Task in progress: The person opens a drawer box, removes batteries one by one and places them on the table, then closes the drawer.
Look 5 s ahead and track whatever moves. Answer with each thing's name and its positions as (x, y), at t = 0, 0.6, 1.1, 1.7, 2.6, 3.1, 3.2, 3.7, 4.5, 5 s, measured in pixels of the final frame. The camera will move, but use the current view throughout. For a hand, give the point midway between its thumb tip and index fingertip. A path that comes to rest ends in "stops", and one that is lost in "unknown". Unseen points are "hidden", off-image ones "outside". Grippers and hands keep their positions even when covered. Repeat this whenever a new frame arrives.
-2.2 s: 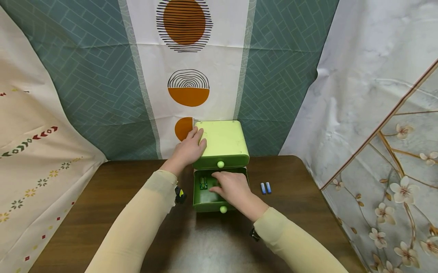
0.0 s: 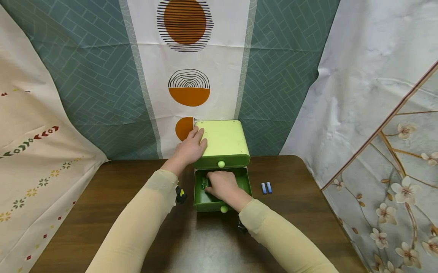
green battery: (207, 183) (210, 183) (215, 183) (226, 182) (242, 182) (250, 183) (251, 184) (259, 186) (268, 195) (269, 201)
right hand: (205, 188) (207, 186) (212, 186) (223, 185) (239, 186) (248, 186) (250, 187) (257, 192) (266, 198) (267, 204)

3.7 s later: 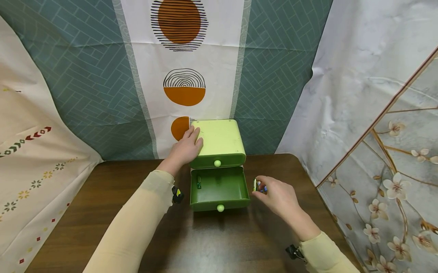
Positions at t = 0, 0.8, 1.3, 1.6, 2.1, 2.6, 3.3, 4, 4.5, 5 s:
green battery: (255, 185) (264, 193) (265, 199) (264, 200) stops
right hand: (253, 190) (262, 196) (263, 202) (262, 204) (262, 204) (261, 204) (260, 204) (261, 205) (258, 194) (249, 183)

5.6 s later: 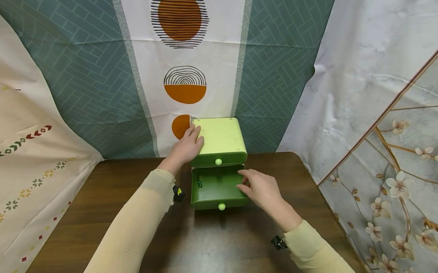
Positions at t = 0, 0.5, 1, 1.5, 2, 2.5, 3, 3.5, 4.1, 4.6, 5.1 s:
right hand: (236, 181) (225, 182) (217, 182) (210, 182) (205, 183) (200, 186) stops

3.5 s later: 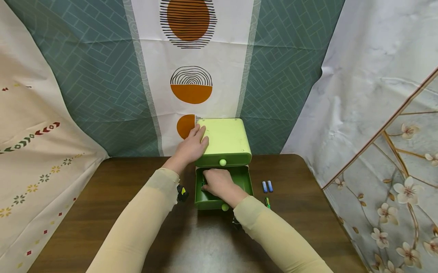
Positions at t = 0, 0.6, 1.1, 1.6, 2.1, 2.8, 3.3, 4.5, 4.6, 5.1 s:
green battery: (204, 181) (205, 181) (205, 180) (205, 180) (211, 180) (221, 180) (230, 179) (255, 181) (257, 181) (270, 185)
right hand: (202, 186) (202, 186) (203, 187) (204, 187) (208, 185) (217, 181) (227, 181) (253, 186) (255, 185) (267, 188)

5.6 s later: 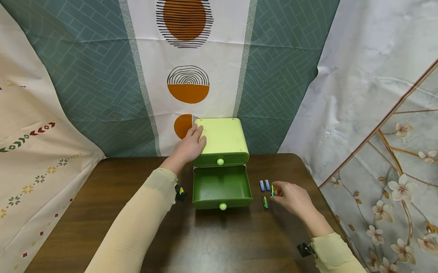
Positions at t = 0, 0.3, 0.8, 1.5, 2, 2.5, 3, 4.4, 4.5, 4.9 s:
green battery: (272, 190) (274, 193) (275, 197) (273, 202) (271, 202) (271, 202) (272, 202) hidden hidden hidden
right hand: (270, 195) (271, 198) (272, 200) (271, 204) (270, 205) (269, 204) (270, 205) (251, 194) (249, 194) (238, 201)

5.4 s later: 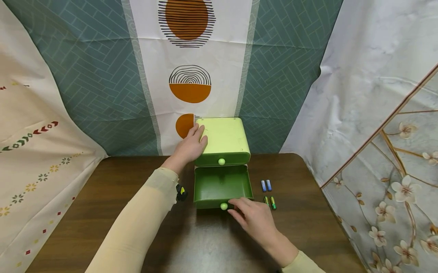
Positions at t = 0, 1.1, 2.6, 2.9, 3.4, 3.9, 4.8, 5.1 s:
green plastic drawer with round knob: (222, 189) (222, 188) (222, 175) (222, 172) (222, 171) stops
right hand: (226, 208) (222, 207) (220, 181) (220, 178) (219, 176) (219, 175) (222, 183) (221, 186)

